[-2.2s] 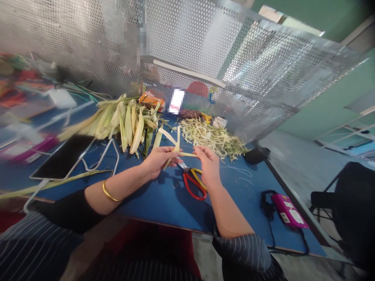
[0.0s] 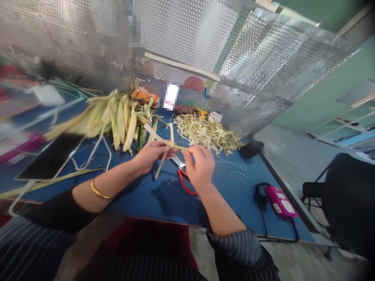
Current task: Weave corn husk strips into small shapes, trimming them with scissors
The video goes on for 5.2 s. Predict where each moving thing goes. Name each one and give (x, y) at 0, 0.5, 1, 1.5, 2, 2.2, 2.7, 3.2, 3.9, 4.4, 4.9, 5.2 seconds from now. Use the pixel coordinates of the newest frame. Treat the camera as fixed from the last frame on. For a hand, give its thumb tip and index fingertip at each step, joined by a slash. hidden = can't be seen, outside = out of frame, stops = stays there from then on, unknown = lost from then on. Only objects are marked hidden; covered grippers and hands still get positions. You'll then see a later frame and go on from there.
woven corn husk strips: (172, 145) (170, 148) (173, 154) (175, 162) (176, 167) (177, 167) (179, 167) (179, 163) (175, 145) (171, 146) (168, 148) (172, 151)
left hand: (174, 148)/(177, 148) (175, 149)/(174, 151) (177, 156)/(176, 158) (181, 158)/(179, 166) (183, 168)/(181, 174) (185, 170)/(184, 177) (185, 164)/(184, 172) (186, 166)/(177, 178) (178, 148)/(180, 145) (174, 145)/(176, 146) (173, 148)/(171, 151) (174, 145)/(176, 153)
right hand: (181, 153)/(182, 156) (177, 156)/(177, 163) (189, 145)/(179, 150) (182, 150)/(180, 153) (187, 147)/(188, 144) (175, 155)/(176, 161) (186, 148)/(185, 149) (180, 151)/(180, 157) (172, 155)/(171, 159) (182, 152)/(183, 151) (179, 155)/(179, 162) (183, 151)/(178, 155)

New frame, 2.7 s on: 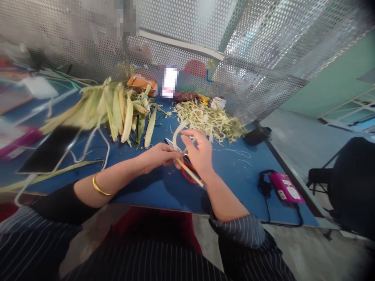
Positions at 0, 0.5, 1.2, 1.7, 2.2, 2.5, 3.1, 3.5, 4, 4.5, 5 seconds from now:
woven corn husk strips: (178, 156) (178, 153) (173, 133) (169, 135) (166, 137) (170, 141) (176, 155) (177, 157) (179, 158) (178, 153) (171, 142)
left hand: (184, 153)/(184, 162) (185, 155)/(177, 168) (176, 136)/(178, 134) (172, 133)/(175, 134) (172, 137)/(169, 140) (172, 133)/(175, 142) (181, 153)/(181, 159) (184, 159)/(181, 167) (184, 155)/(181, 162) (182, 152)/(180, 158) (176, 141)/(175, 144)
right hand: (186, 137)/(184, 138) (179, 140)/(180, 147) (170, 144)/(169, 149) (181, 141)/(182, 139) (178, 144)/(179, 152) (182, 139)/(177, 145) (188, 135)/(190, 135) (176, 144)/(177, 150) (183, 138)/(182, 140) (181, 140)/(182, 146) (177, 145)/(181, 149)

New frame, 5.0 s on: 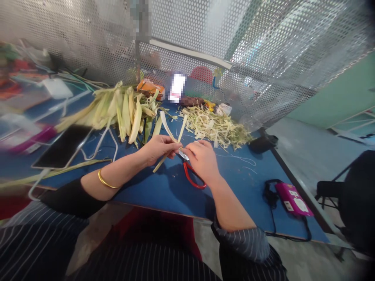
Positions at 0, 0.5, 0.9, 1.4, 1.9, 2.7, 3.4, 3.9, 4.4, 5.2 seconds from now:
woven corn husk strips: (178, 145) (177, 137) (180, 140) (178, 138) (174, 139) (179, 147) (178, 143) (178, 146) (175, 139) (175, 140)
left hand: (182, 144)/(181, 148) (180, 140)/(182, 137) (183, 143)/(185, 144) (181, 141)/(182, 142) (178, 137)/(178, 142) (183, 146)/(182, 150) (180, 140)/(181, 143) (181, 143)/(183, 146) (175, 145)/(180, 141) (176, 139)/(182, 140)
right hand: (184, 148)/(186, 152) (186, 147)/(184, 147) (175, 152)/(174, 155) (175, 155)/(173, 157) (178, 153)/(179, 158) (190, 140)/(185, 147) (185, 146)/(181, 142) (184, 148)/(182, 153) (190, 142)/(185, 142) (185, 147)/(185, 138)

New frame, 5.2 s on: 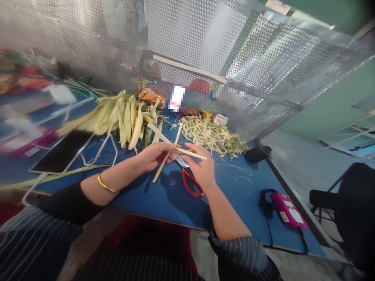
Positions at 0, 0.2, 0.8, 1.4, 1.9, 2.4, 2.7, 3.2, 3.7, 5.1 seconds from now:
woven corn husk strips: (175, 148) (173, 148) (174, 152) (177, 160) (175, 160) (171, 147) (173, 147) (171, 146) (177, 155) (180, 153)
left hand: (176, 147)/(181, 148) (175, 148)/(178, 149) (179, 148)/(182, 154) (180, 160)/(182, 163) (181, 156)/(181, 164) (175, 147)/(178, 150) (174, 151)/(179, 149) (178, 151)/(180, 151) (181, 155)/(182, 157) (186, 160)/(184, 161)
right hand: (184, 155)/(185, 146) (180, 159)/(177, 157) (187, 135)/(183, 135) (187, 147)/(186, 146) (188, 149)/(187, 151) (180, 158)/(175, 156) (180, 157)/(175, 156) (168, 164)/(164, 162) (183, 153)/(182, 156) (185, 151)/(185, 155)

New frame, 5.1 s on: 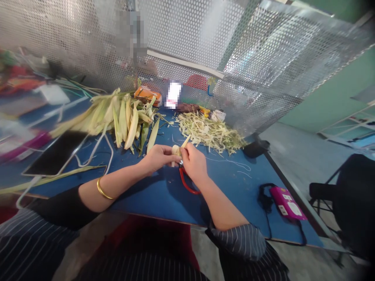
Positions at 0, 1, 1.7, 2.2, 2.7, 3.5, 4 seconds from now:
woven corn husk strips: (178, 151) (171, 144) (174, 146) (178, 153) (182, 161) (181, 166) (177, 159)
left hand: (183, 157)/(182, 158) (175, 145)/(174, 149) (176, 148)/(171, 148) (174, 156)/(174, 157) (180, 165)/(180, 167) (181, 174)/(181, 177) (180, 163)/(178, 165)
right hand: (182, 149)/(183, 153) (190, 143)/(185, 143) (182, 150)/(182, 155) (184, 151)/(183, 148) (186, 152)/(187, 155) (186, 149)/(188, 154) (191, 143)/(190, 144)

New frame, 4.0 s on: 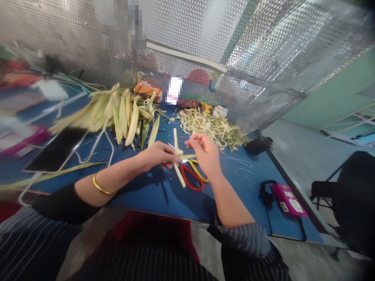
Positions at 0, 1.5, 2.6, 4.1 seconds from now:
woven corn husk strips: (178, 156) (172, 141) (174, 143) (178, 156)
left hand: (181, 160)/(179, 162) (177, 141)/(173, 144) (177, 143)/(173, 146) (184, 160)/(183, 161)
right hand: (192, 140)/(191, 141) (166, 154)/(166, 160) (171, 154)/(169, 161) (180, 147)/(181, 150)

